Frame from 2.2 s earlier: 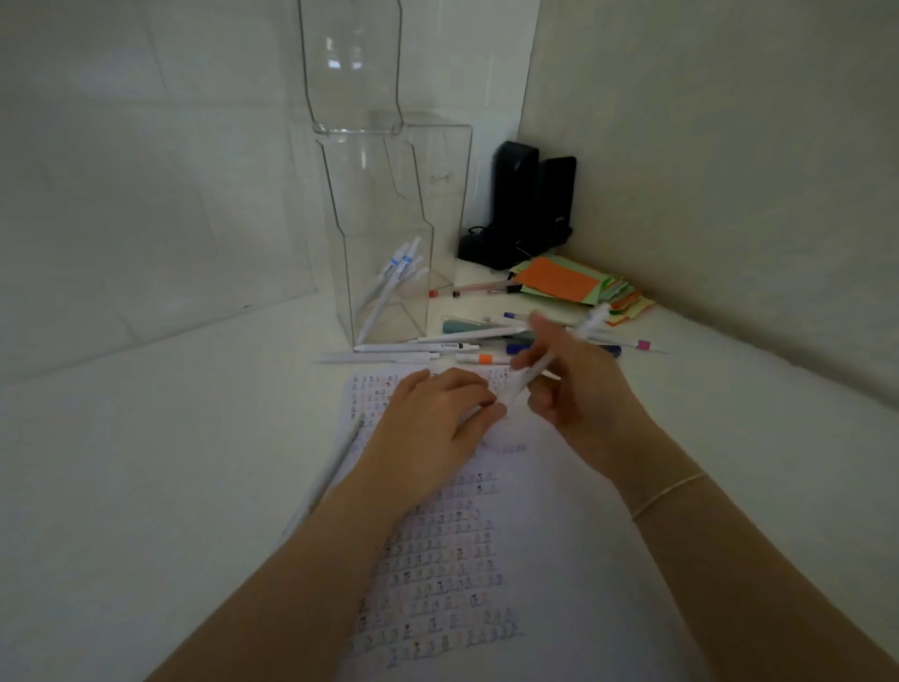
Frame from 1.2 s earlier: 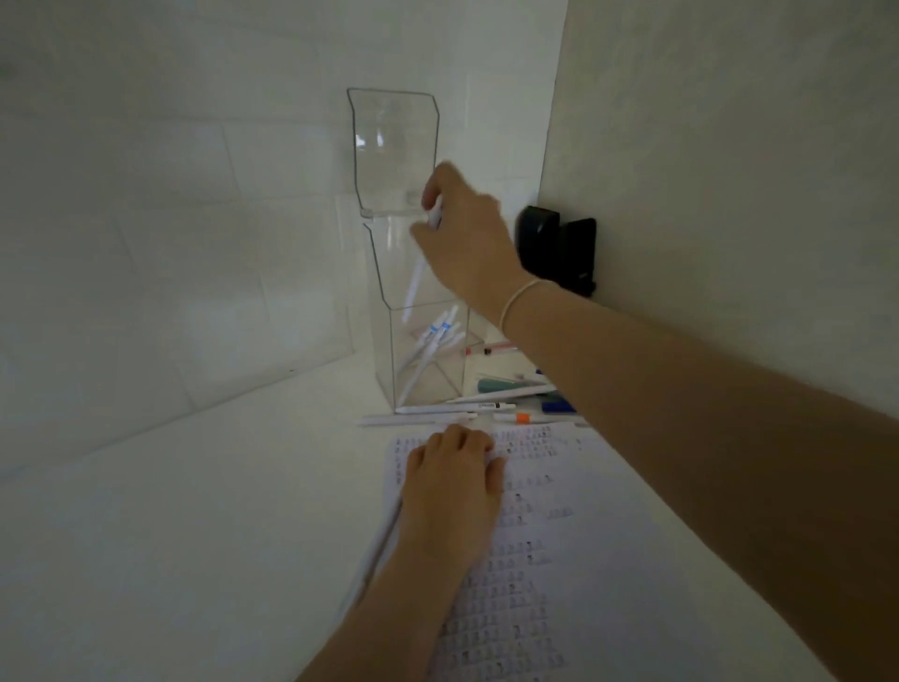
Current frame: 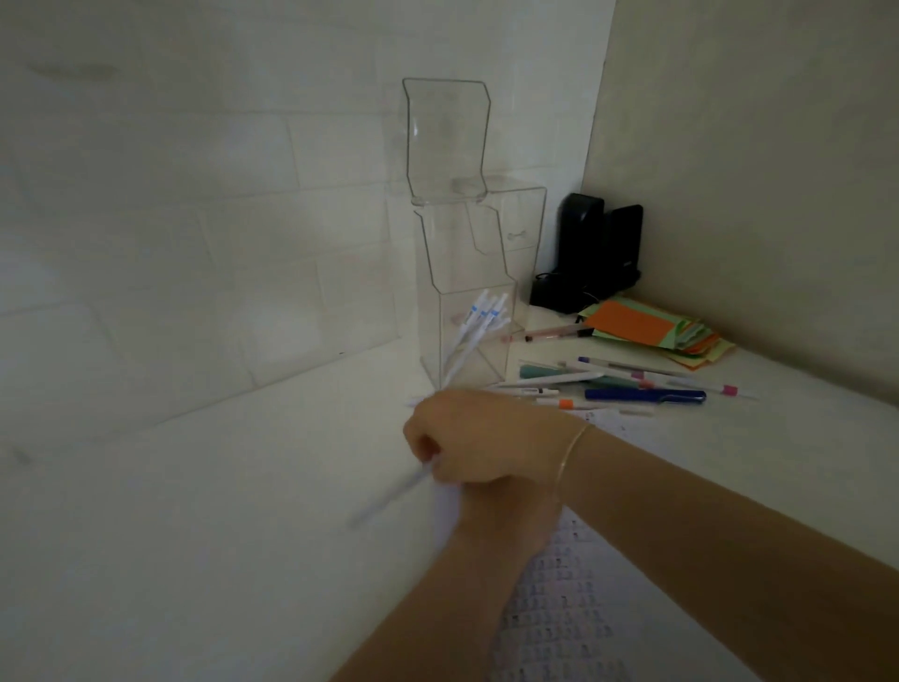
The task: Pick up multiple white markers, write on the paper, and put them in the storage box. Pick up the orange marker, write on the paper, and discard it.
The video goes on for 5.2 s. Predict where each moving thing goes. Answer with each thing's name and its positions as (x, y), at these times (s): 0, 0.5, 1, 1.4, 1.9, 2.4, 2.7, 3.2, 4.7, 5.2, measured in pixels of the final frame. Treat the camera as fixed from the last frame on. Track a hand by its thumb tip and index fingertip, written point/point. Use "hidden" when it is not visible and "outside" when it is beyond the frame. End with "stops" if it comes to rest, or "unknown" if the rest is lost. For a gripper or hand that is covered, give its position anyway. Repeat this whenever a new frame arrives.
white marker with blue label: (407, 482) (558, 372) (602, 382) (662, 413) (689, 437) (683, 437) (683, 437) (681, 433) (488, 232) (460, 332)
right hand: (434, 457)/(424, 456) (545, 404)/(547, 369) (615, 326)/(618, 357) (628, 376)/(609, 422) (645, 440)/(645, 461) (640, 440)/(640, 458) (642, 438)/(640, 458) (643, 436)/(652, 459) (493, 203)/(504, 190) (558, 303)/(549, 306)

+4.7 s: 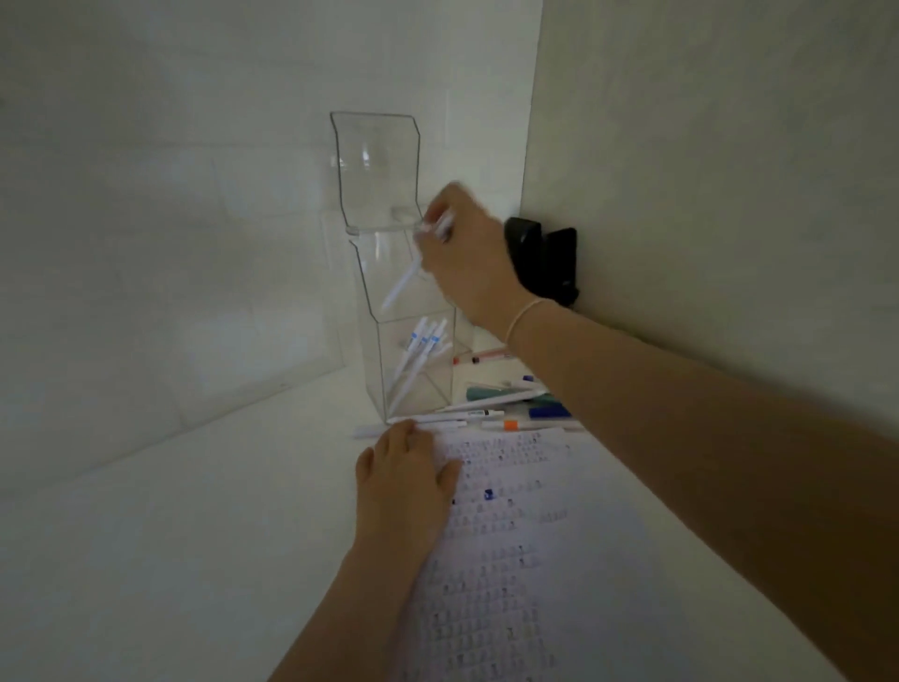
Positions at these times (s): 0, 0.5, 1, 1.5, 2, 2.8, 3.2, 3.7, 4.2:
white marker with blue label: (420, 260) (401, 358) stops
white marker with orange band: (531, 426) (531, 426) (518, 414) (495, 410) (483, 381) (588, 400) (626, 454) (614, 456) (617, 454)
left hand: (456, 449)/(429, 420) (454, 448)/(427, 421) (452, 445)/(426, 418) (465, 423)/(458, 359) (466, 419)/(469, 423) (495, 427)/(493, 478) (544, 492)/(539, 489) (533, 496)/(539, 488) (532, 495)/(541, 483)
right hand: (424, 232)/(433, 220) (494, 326)/(485, 329) (492, 403)/(480, 394) (456, 415)/(459, 396) (483, 360)/(493, 356) (532, 381)/(535, 402) (585, 450)/(602, 474) stops

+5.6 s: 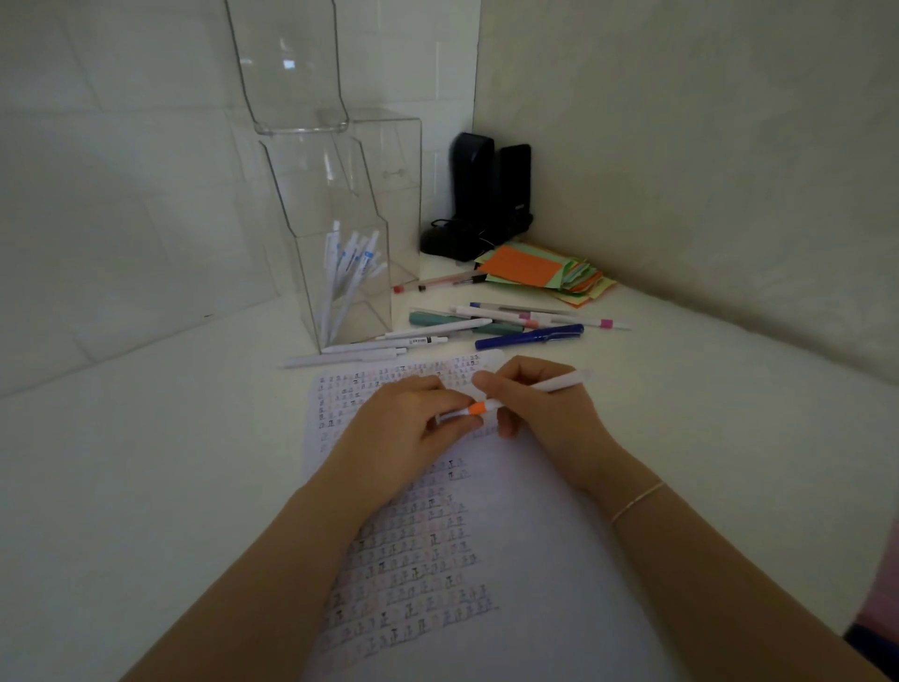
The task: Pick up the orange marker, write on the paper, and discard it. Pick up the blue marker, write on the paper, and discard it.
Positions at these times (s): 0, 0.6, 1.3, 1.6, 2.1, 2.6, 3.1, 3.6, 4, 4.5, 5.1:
white marker with orange band: (517, 395) (539, 368) outside outside hidden hidden hidden hidden hidden hidden hidden
blue marker: (530, 337) (530, 337) (530, 337) (530, 337) (530, 337) (530, 337) (484, 301) (455, 344) (470, 365) (547, 335) (563, 363)
left hand: (484, 414)/(487, 408) (506, 395)/(503, 395) (804, 484)/(805, 481) (801, 485)/(801, 478) (780, 444)/(788, 441) (410, 396)/(414, 399) (416, 382)/(423, 375) (455, 383)/(463, 366) (452, 392)/(459, 389) (441, 397)/(438, 390) (485, 456)/(473, 400)
right hand: (476, 372)/(486, 399) (491, 345)/(499, 382) outside outside outside (507, 346)/(503, 316) (477, 302)/(476, 283) (448, 324)/(456, 321) (427, 346)/(441, 375) (485, 335)/(501, 340) (516, 336)/(518, 386)

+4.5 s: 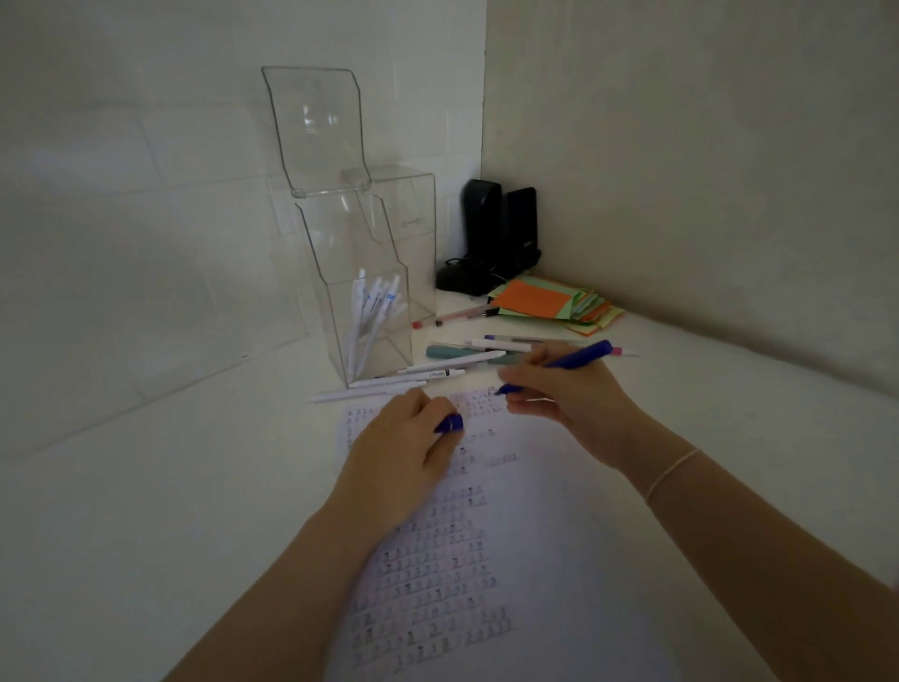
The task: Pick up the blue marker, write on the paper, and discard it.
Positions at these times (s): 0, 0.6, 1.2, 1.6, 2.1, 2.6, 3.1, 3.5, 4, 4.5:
blue marker: (556, 367) (574, 392) (565, 394) (563, 395) (564, 399) (565, 398) (518, 419) (514, 430) (681, 403) outside
left hand: (461, 427)/(458, 421) (504, 481)/(491, 430) (502, 481)/(491, 430) (501, 481)/(489, 431) (500, 482)/(488, 429) (482, 437)/(475, 426) (487, 435)/(481, 432) (486, 440)/(493, 441) (615, 417)/(630, 403) (830, 502)/(820, 495)
right hand: (500, 368)/(514, 372) (528, 368)/(532, 415) (525, 400)/(535, 418) (529, 410)/(534, 423) (527, 413)/(537, 425) (532, 382)/(520, 389) (503, 406)/(495, 415) (501, 401)/(487, 424) (710, 359)/(668, 393) outside

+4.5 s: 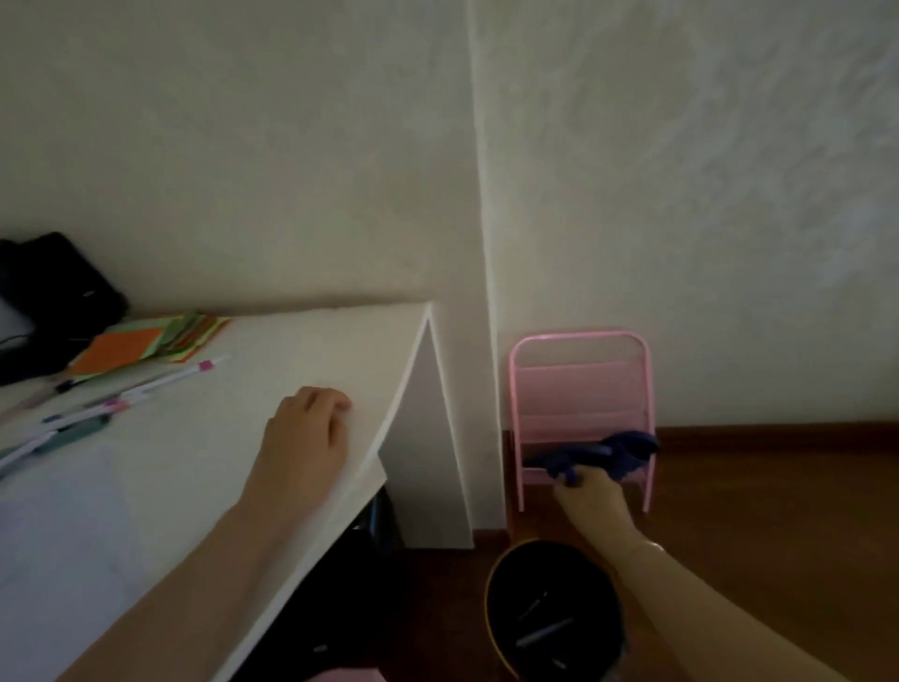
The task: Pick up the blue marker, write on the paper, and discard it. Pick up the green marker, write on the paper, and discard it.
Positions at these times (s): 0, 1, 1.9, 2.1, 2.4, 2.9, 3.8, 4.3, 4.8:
green marker: (49, 443) (49, 443) (48, 442) (37, 381) outside outside (89, 460) (83, 461) (90, 452)
left hand: (334, 416)/(343, 410) outside/(5, 525) outside outside outside outside outside outside outside
right hand: (560, 488)/(561, 497) (83, 417)/(65, 407) (63, 428)/(62, 413) (35, 375)/(40, 371) outside outside (34, 513)/(53, 517) (43, 505)/(47, 509) outside/(6, 503)

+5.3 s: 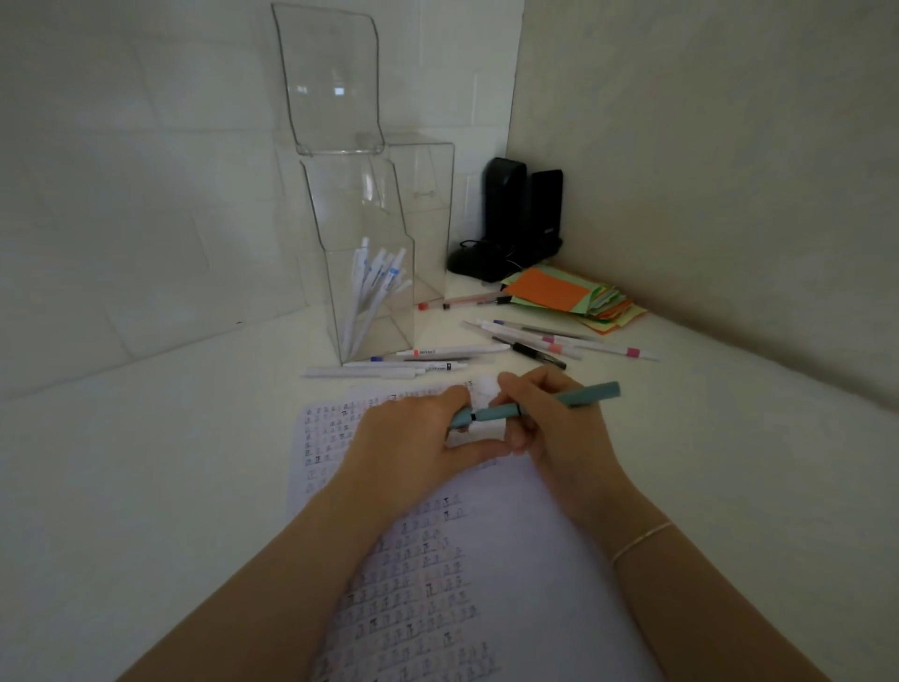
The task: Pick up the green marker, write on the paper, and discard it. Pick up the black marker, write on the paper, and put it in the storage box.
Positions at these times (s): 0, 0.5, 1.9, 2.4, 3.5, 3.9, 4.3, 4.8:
green marker: (537, 404) (524, 407) outside hidden hidden hidden hidden hidden
black-capped marker with clear barrel: (515, 346) (515, 346) (515, 346) (515, 346) (520, 347) (518, 331) (491, 348) (561, 338)
left hand: (513, 449)/(458, 428) (495, 427)/(465, 437) outside (836, 504)/(862, 498) (448, 416)/(456, 408) (480, 393)/(467, 344) (468, 375)/(463, 358) (456, 382)/(447, 377)
right hand: (497, 379)/(505, 398) (508, 376)/(502, 398) outside outside (532, 339)/(528, 332) (479, 354)/(490, 346) (433, 356)/(445, 373) (495, 333)/(494, 346)

